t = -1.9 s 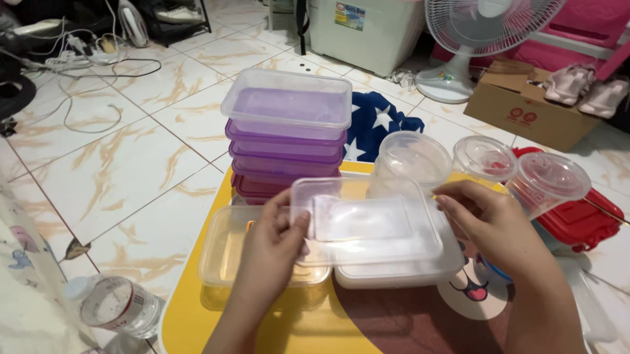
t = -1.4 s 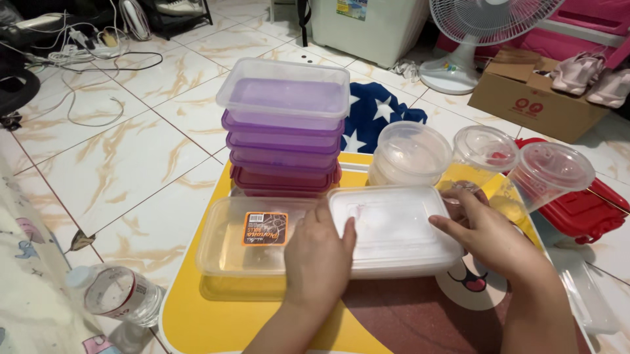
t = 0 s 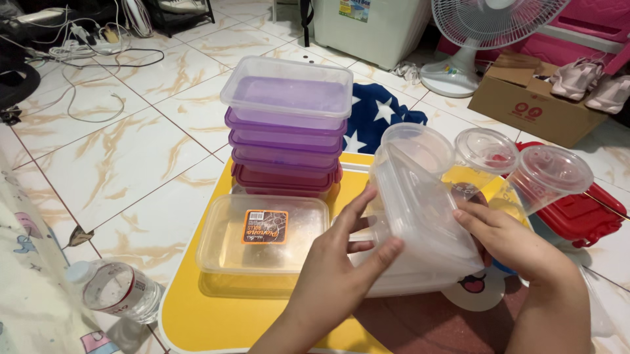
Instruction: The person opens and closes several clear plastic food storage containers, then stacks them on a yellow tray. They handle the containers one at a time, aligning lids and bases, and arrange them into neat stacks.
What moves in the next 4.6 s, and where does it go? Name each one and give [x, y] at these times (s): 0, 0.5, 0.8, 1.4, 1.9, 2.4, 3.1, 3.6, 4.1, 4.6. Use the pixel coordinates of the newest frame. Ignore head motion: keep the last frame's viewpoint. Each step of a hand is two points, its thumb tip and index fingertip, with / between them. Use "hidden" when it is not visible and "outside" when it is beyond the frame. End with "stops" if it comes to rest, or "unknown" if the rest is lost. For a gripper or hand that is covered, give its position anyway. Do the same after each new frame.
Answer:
stack of clear rectangular lids: [429, 213] [426, 182] [418, 204] [406, 212] [409, 217] [401, 218] [401, 219] [407, 211] [404, 214] [321, 63]
clear rectangular container: [411, 231] [402, 197] [386, 209] [373, 216] [376, 224] [372, 223] [369, 225] [363, 221] [336, 240] [268, 233]
clear rectangular lid: hidden hidden hidden hidden hidden hidden hidden hidden [346, 237] [274, 232]
left hand: [399, 245]/[372, 191] [446, 248]/[357, 149] [410, 218]/[334, 160] [419, 241]/[329, 163] [414, 240]/[325, 163] [409, 239]/[323, 164] [402, 249]/[319, 163] [391, 247]/[313, 161] [313, 238]/[324, 180] [204, 219]/[264, 178]
right hand: [457, 216]/[454, 213] [466, 206]/[451, 186] [443, 213]/[429, 204] [416, 267]/[412, 190] [432, 262]/[413, 195] [417, 261]/[408, 192] [419, 261]/[407, 191] [432, 247]/[416, 191] [437, 210]/[436, 168] [368, 53]/[369, 25]

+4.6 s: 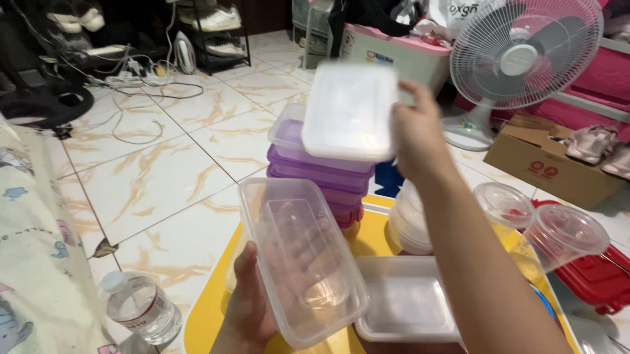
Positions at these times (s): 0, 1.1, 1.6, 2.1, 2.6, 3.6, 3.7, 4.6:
stack of clear rectangular lids: [350, 111] [326, 123] stops
clear rectangular container: [298, 261] [405, 236] [409, 225] [405, 226] [407, 228] [404, 237] [404, 236] [381, 218]
clear rectangular lid: [304, 261] [420, 237] [425, 227] [423, 225] [421, 227] [407, 235] [407, 236] [395, 217]
left hand: [247, 242]/[294, 209] [424, 229]/[375, 187] [416, 253]/[381, 186] [413, 251]/[380, 185] [410, 247]/[383, 189] [378, 230]/[408, 210] [376, 229]/[408, 209] [384, 245]/[376, 189]
right hand: [394, 105]/[395, 82] [429, 260]/[418, 213] [435, 254]/[420, 201] [431, 258]/[415, 201] [429, 256]/[418, 199] [564, 338]/[574, 324] [558, 331]/[567, 322] [379, 286]/[401, 210]

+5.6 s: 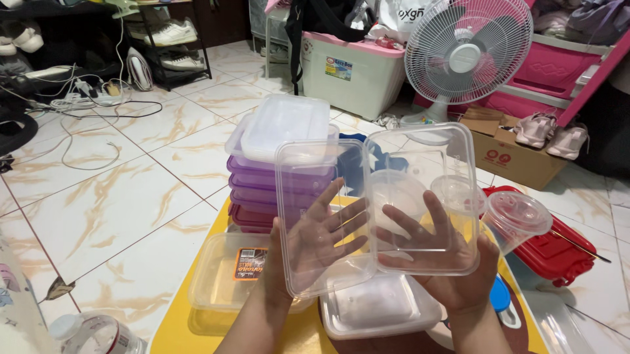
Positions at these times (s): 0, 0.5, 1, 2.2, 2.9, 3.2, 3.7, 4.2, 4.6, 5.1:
clear rectangular container: [326, 216] [327, 216] [353, 236] [366, 209] [363, 210] [360, 209] [374, 246] [326, 245] [311, 240] [310, 240]
clear rectangular lid: [421, 200] [425, 211] [374, 234] [452, 191] [459, 181] [451, 184] [403, 196] [445, 207] [451, 216] [454, 217]
left hand: [271, 218]/[341, 181] [273, 215]/[342, 182] [355, 262]/[348, 195] [336, 231]/[338, 201] [336, 223]/[334, 193] [335, 222]/[334, 193] [329, 220]/[349, 205] [321, 212]/[387, 223] [323, 211]/[390, 225] [326, 211]/[389, 222]
right hand: [487, 233]/[426, 195] [492, 263]/[416, 199] [375, 286]/[375, 210] [453, 219]/[469, 179] [487, 213]/[504, 183] [481, 213]/[493, 183] [435, 227]/[425, 198] [412, 229]/[386, 222] [416, 234]/[387, 225] [415, 234]/[387, 224]

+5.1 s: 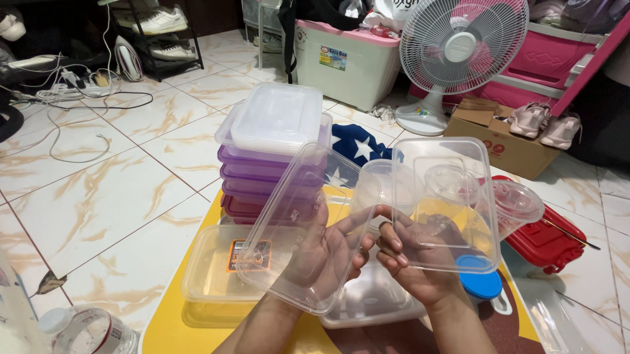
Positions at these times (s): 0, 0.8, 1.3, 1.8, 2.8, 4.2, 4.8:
clear rectangular container: [301, 229] [326, 234] [355, 244] [358, 246] [371, 212] [242, 249] [243, 251]
clear rectangular lid: [445, 205] [412, 219] [381, 242] [376, 244] [381, 210] [239, 242] [241, 245]
left hand: [317, 200]/[380, 211] [319, 203]/[353, 194] [319, 213]/[341, 198] [331, 217]/[331, 199] [346, 223]/[347, 192] [205, 260]/[188, 253] [202, 261]/[189, 260]
right hand: [407, 223]/[379, 213] [385, 226]/[368, 218] [366, 243]/[354, 244] [361, 249]/[353, 242] [412, 222]/[412, 200] [363, 244]/[357, 231] [316, 302]/[312, 283]

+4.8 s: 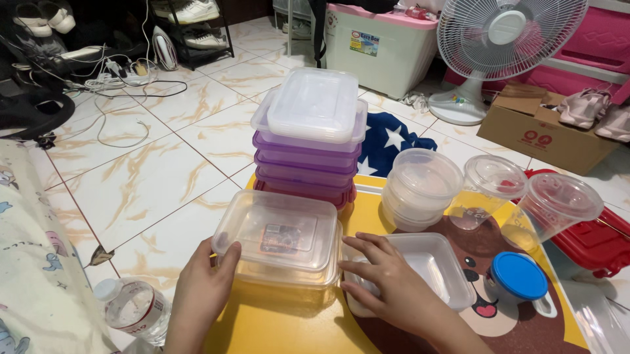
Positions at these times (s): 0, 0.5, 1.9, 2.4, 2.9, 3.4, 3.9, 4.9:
clear rectangular container: [277, 236] [276, 237] [291, 237] [274, 235] stops
clear rectangular lid: [276, 229] [275, 230] [291, 231] [273, 230] stops
clear rectangular container: hidden hidden hidden hidden [410, 259] [393, 242] [337, 227] [341, 227]
clear rectangular lid: hidden hidden hidden hidden hidden hidden [309, 101] [420, 135]
left hand: [236, 244]/[223, 243] [236, 245]/[223, 244] [253, 245]/[236, 255] [245, 234]/[209, 212] [389, 299]/[394, 292] [388, 279]/[323, 195] [335, 253]/[266, 188] [283, 217]/[298, 164]
right hand: [347, 290]/[342, 271] [344, 291]/[343, 266] [340, 288]/[341, 252] [397, 298]/[392, 276] [429, 308]/[432, 295] [429, 289]/[424, 278] [343, 136]/[341, 128] [489, 141]/[501, 138]

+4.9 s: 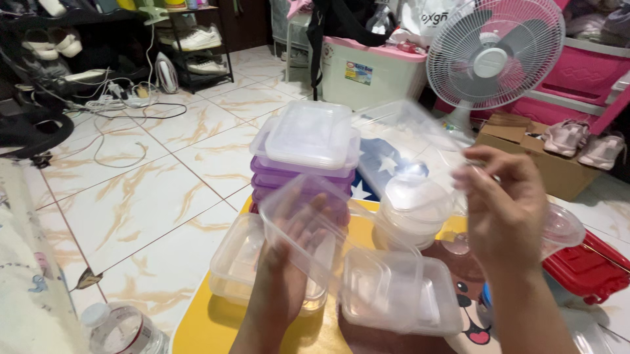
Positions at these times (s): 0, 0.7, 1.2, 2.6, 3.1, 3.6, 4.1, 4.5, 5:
clear rectangular container: [340, 251] [370, 244] [374, 235] [419, 249] [382, 252] [350, 244] [351, 242] [353, 242] [411, 245]
clear rectangular lid: [413, 162] [448, 179] [458, 181] [432, 211] [551, 213] [495, 231] [494, 231] [493, 232] [504, 206]
left hand: [286, 241]/[298, 188] [313, 192]/[376, 173] [321, 173]/[387, 165] [390, 225]/[391, 210] [361, 214]/[375, 211] [388, 227]/[400, 251] [391, 227]/[403, 253] [393, 229]/[405, 253] [370, 220]/[374, 197]
right hand: [477, 170]/[489, 168] [494, 233]/[502, 197] [499, 237]/[509, 200] [462, 237]/[458, 225] [491, 226]/[471, 227] [442, 248]/[439, 261] [441, 248]/[436, 263] [440, 251]/[437, 264] [521, 218]/[507, 214]

